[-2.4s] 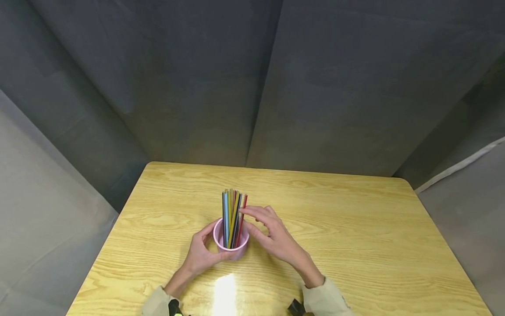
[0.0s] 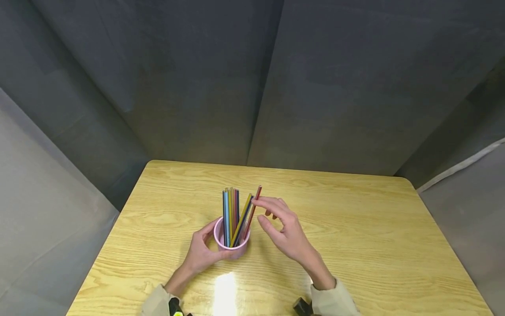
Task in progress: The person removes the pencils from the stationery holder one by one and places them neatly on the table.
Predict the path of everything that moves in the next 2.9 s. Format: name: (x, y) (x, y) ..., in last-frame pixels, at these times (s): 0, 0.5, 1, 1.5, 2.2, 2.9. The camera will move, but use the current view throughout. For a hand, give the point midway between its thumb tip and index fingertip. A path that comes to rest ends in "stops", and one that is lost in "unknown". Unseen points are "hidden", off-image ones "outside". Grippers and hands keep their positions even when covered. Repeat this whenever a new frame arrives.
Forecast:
red striped pencil: (251, 216) (255, 212) (261, 208) (268, 205) (270, 205) (268, 216)
right hand: (263, 208) (268, 205) (274, 203) (280, 201) (280, 199) (275, 202)

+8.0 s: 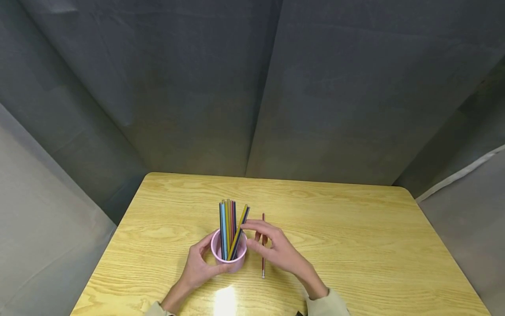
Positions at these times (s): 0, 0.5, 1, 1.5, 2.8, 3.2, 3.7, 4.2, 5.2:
dark blue striped pencil: (240, 235) (241, 235) (245, 232) (248, 230) (256, 224) (260, 221) (264, 218) (268, 218) (274, 230)
right hand: (252, 232) (252, 230) (256, 227) (259, 225) (269, 218) (273, 216) (278, 214) stops

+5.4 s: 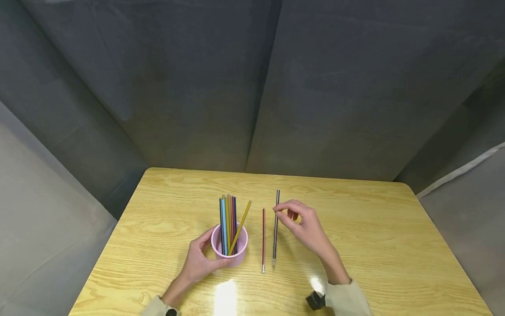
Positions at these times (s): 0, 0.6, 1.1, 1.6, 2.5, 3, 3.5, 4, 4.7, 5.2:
dark blue striped pencil: (276, 228) (275, 233) (271, 238) (268, 239) (267, 239) (266, 244) stops
right hand: (282, 211) (279, 216) (277, 220) (274, 222) (273, 225) (274, 220) (269, 219) (262, 224) (256, 221) (257, 221)

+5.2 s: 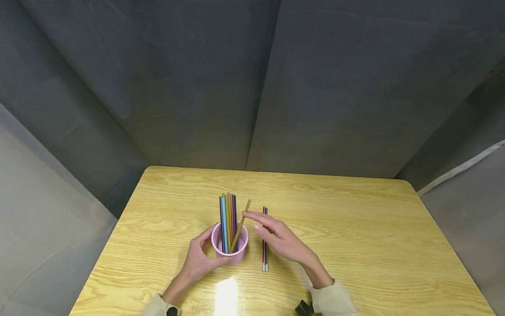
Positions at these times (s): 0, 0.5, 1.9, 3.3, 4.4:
yellow pencil: (240, 226) (240, 226) (246, 228) (264, 216) (273, 223)
right hand: (257, 219) (254, 222) (259, 221) (279, 209) (284, 209)

